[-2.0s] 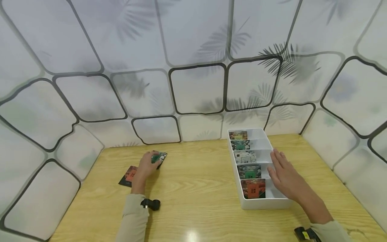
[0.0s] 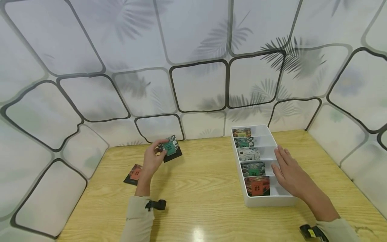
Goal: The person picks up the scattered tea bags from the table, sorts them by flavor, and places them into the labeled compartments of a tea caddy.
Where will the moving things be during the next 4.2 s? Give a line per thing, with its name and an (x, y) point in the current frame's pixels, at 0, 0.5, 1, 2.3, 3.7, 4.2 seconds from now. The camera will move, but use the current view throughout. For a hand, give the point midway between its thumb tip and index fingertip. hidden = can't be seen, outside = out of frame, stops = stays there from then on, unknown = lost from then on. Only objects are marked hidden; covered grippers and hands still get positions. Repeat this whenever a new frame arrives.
green and black tea bag: (170, 149) (176, 147) (184, 148) (213, 141) (244, 133) (246, 141)
left hand: (168, 146) (174, 144) (182, 145) (211, 137) (243, 129) (242, 136)

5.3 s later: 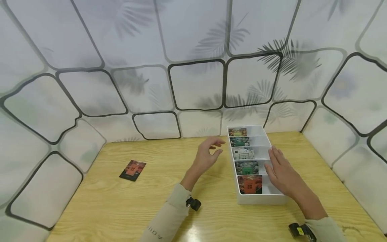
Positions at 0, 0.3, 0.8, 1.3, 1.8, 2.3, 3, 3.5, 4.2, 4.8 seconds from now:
left hand: (223, 145) (215, 150) (197, 152) (178, 149) (159, 148) (147, 152) (138, 160) (138, 164) (139, 166) (139, 163)

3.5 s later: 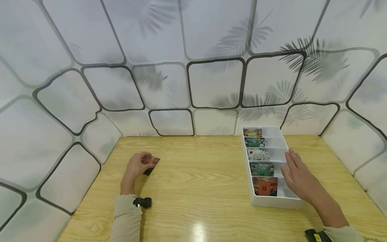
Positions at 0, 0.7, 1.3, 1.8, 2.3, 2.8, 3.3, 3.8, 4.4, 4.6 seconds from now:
red and black tea bag: (149, 165) (151, 166) (154, 163) (157, 161) (162, 153) (167, 147) (174, 148) (183, 148) (195, 146) (204, 146)
left hand: (152, 159) (153, 161) (154, 158) (157, 155) (162, 150) (167, 145) (174, 144) (182, 145) (194, 143) (202, 143)

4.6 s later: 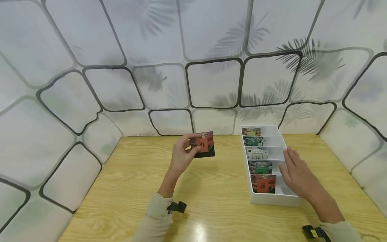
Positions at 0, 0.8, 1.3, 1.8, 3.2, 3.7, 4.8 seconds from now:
red and black tea bag: (203, 145) (230, 147) (247, 149) (259, 158) (264, 174) (264, 184) (264, 184)
left hand: (201, 142) (229, 142) (246, 144) (257, 153) (262, 170) (260, 167) (222, 157)

